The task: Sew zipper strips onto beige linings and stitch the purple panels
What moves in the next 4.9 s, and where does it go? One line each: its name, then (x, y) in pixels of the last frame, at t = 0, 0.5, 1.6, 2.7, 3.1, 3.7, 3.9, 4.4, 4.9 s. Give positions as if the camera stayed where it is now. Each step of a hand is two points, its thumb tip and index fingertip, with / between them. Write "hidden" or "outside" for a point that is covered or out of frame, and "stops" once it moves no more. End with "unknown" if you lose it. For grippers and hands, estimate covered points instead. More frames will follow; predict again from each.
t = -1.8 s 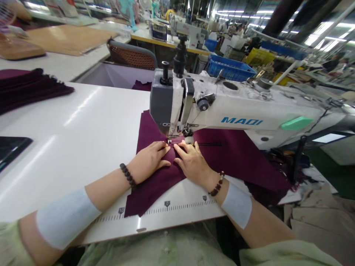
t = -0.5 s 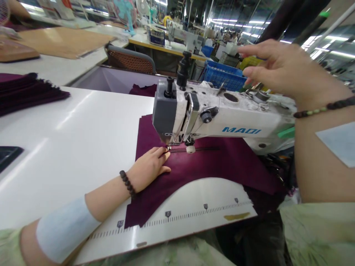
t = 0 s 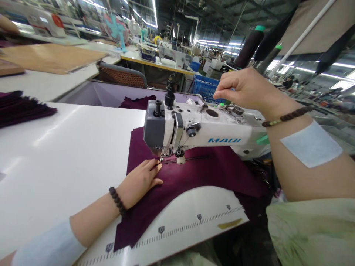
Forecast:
purple fabric panel with zipper: (175, 171) (173, 172) (175, 170) (173, 169) (173, 169) (177, 171) (178, 171) (174, 205) (171, 204)
left hand: (162, 180)/(161, 166) (162, 180)/(161, 166) (163, 181)/(162, 166) (163, 178)/(162, 167) (163, 174)/(163, 166) (161, 174)/(163, 167) (160, 175)/(163, 168) (150, 163)/(151, 163) (161, 190)/(163, 175)
right hand: (213, 93)/(216, 99) (245, 87)/(254, 57) (169, 175)/(165, 164) (169, 172)/(166, 161) (168, 171)/(166, 160) (168, 174)/(166, 162) (167, 174)/(166, 162) (174, 178)/(167, 170) (169, 184)/(164, 172)

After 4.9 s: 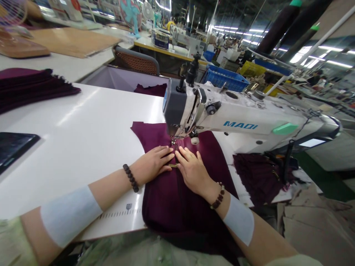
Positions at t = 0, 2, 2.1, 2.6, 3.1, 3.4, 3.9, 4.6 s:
purple fabric panel with zipper: (180, 181) (187, 175) stops
black smartphone: (14, 149) outside (27, 167) (105, 169) (92, 180) (85, 186) (84, 187) (81, 190)
left hand: (172, 168)/(174, 156) (3, 171)/outside (26, 173)/outside (100, 186)/(72, 151) (87, 205)/(48, 168) (65, 219)/(38, 178) (60, 221)/(39, 179) (52, 229)/(30, 184)
right hand: (179, 164)/(174, 153) (139, 209)/(138, 201) (105, 195)/(111, 186) (110, 165)/(65, 172) (108, 165)/(54, 179) (107, 167)/(50, 186) (102, 169)/(46, 189) (99, 170)/(42, 195)

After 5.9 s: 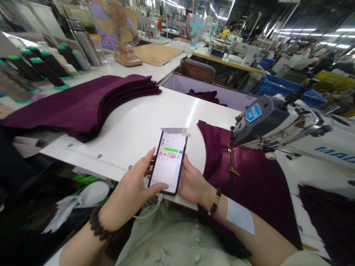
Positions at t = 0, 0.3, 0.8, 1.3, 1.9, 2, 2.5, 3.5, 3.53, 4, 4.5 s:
black smartphone: (169, 162) (168, 162) (169, 162) (168, 162) (169, 161) (172, 161) (172, 157) (167, 149) stops
white charging cable: (151, 212) (151, 212) (151, 211) (158, 204) (160, 200) (154, 208) (152, 203) (149, 194) (149, 194) (132, 197) (126, 199)
left hand: (163, 181)/(154, 148) (163, 181)/(153, 149) (163, 179)/(154, 149) (169, 142)/(159, 125) (167, 149)/(156, 131) (172, 171)/(158, 141) (173, 178)/(162, 149) (143, 179)/(131, 164) (135, 181)/(125, 172) (116, 215)/(118, 204) (108, 211)/(106, 212)
right hand: (183, 154)/(160, 156) (184, 153)/(160, 155) (185, 153)/(161, 155) (183, 153)/(162, 152) (185, 152)/(164, 150) (187, 152)/(165, 150) (187, 157)/(177, 152) (230, 226)/(227, 194) (230, 226)/(228, 195) (232, 228)/(228, 197) (234, 229)/(228, 199)

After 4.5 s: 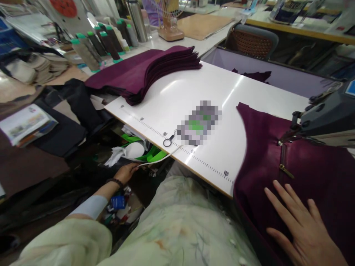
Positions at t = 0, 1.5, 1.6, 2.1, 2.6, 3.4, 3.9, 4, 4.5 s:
purple fabric panel with zipper: (291, 188) (291, 188) (291, 188) (291, 188) (291, 188) (291, 188) (299, 191) (307, 192) (302, 191)
black smartphone: (200, 123) (200, 123) (200, 123) (206, 124) (205, 124) (212, 123) stops
white charging cable: (155, 162) (182, 179) (192, 161) stops
left hand: (142, 167)/(140, 167) (159, 165)/(156, 166) (176, 153)/(174, 141) (221, 146)/(213, 114) (219, 144)/(216, 116) (215, 141)/(221, 109) (268, 224)/(261, 217) (261, 233)/(244, 220) (228, 195)/(225, 198)
right hand: (267, 227)/(267, 193) (265, 223)/(268, 190) (264, 223)/(267, 190) (253, 236)/(261, 192) (261, 213)/(258, 190) (257, 222)/(257, 193) (255, 220)/(259, 193) (258, 218)/(259, 193) (264, 214)/(258, 190)

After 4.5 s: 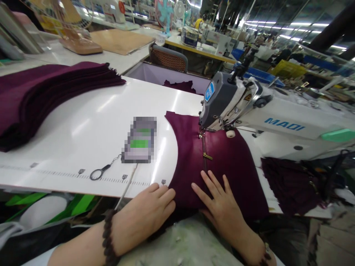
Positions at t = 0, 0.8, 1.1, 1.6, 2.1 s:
left hand: (169, 205)/(167, 210) (188, 208)/(192, 199) (194, 210)/(200, 191) stops
right hand: (203, 201)/(192, 185) (207, 172)/(204, 157) stops

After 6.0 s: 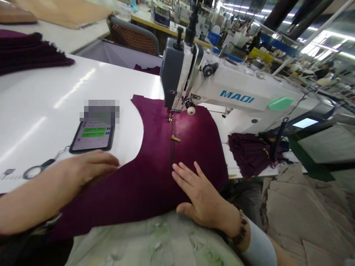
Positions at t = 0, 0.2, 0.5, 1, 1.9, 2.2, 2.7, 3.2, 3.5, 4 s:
purple fabric panel with zipper: (173, 163) (172, 162) (173, 159) (173, 158) (174, 154) (174, 152) (174, 151) stops
right hand: (172, 209)/(171, 175) (175, 197)/(170, 175) (180, 186)/(169, 176) (176, 186)/(168, 176) (178, 162)/(173, 148) (178, 148)/(172, 137) (177, 148)/(173, 137) (174, 138)/(173, 129) (174, 133)/(173, 126) (174, 123)/(175, 124)

